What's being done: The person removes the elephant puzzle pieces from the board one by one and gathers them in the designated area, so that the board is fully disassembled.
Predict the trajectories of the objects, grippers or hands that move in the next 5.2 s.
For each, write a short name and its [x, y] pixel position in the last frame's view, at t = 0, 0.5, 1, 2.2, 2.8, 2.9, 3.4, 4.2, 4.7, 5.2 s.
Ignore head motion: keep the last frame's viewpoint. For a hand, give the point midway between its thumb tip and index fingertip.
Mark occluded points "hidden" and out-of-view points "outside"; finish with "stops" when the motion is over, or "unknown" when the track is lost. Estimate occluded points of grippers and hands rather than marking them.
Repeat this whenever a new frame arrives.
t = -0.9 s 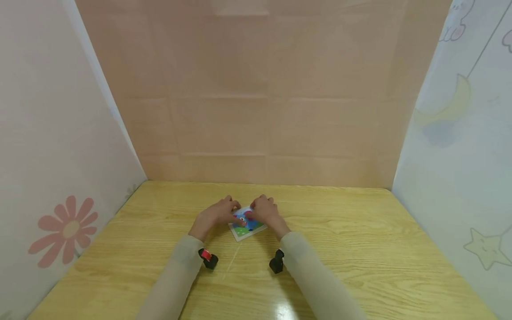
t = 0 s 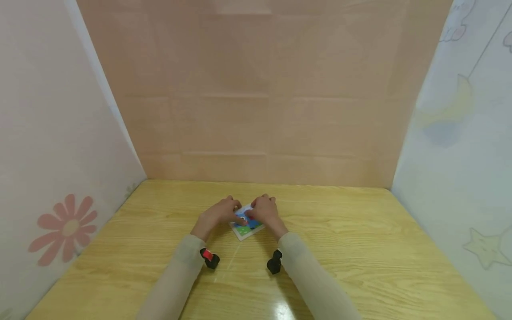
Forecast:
wooden elephant puzzle board: [246, 222] [245, 222] [246, 222] [247, 223] [247, 222] [247, 222] [243, 222] [237, 222] stops

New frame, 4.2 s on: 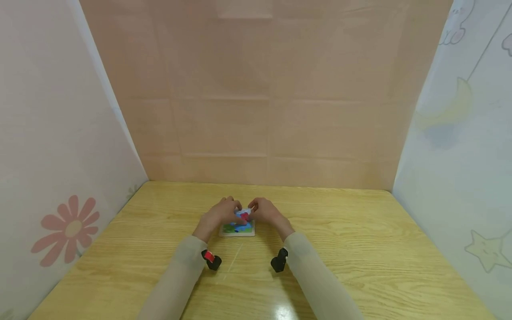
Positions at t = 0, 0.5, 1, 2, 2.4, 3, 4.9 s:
pale blue and red corner puzzle piece: [246, 214] [246, 214] [246, 211] [252, 209] [260, 210] [266, 211] [293, 214]
right hand: [251, 215] [251, 215] [251, 213] [257, 212] [263, 213] [272, 214] [300, 215]

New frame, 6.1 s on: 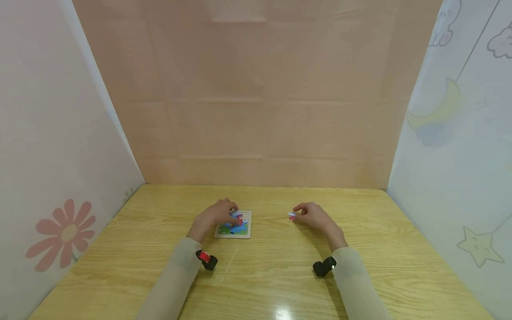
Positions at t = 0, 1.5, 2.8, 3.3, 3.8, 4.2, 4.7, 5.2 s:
right hand: [298, 217] [278, 211] [249, 213] [245, 216] stops

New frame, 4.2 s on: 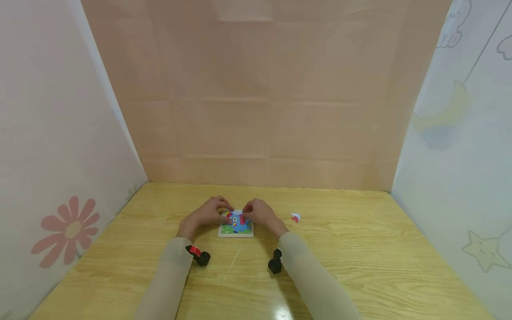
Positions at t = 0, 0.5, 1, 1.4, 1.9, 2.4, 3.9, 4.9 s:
light blue edge puzzle piece: [238, 213] [238, 213] [239, 213] [244, 212] [251, 210] [258, 209] [278, 216] [278, 218]
right hand: [245, 216] [245, 216] [247, 215] [253, 213] [260, 212] [267, 212] [288, 218] [287, 219]

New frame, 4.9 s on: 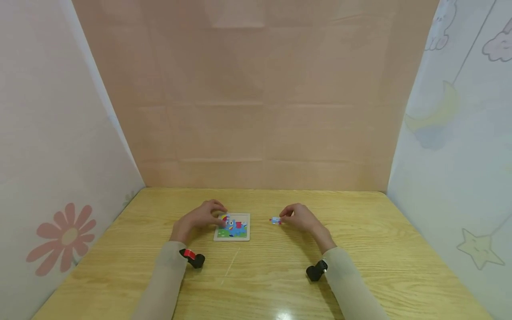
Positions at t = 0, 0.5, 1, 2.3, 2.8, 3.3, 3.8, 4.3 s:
right hand: [285, 221] [281, 219] [270, 220] [245, 221] [235, 222] [232, 224] stops

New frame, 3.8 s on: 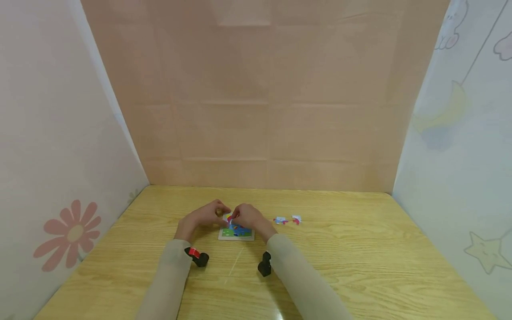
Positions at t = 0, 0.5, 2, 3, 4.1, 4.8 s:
yellow and red corner puzzle piece: [228, 219] [228, 218] [232, 218] [250, 215] [265, 219] [264, 219]
right hand: [234, 224] [235, 224] [236, 222] [255, 217] [272, 222] [264, 223]

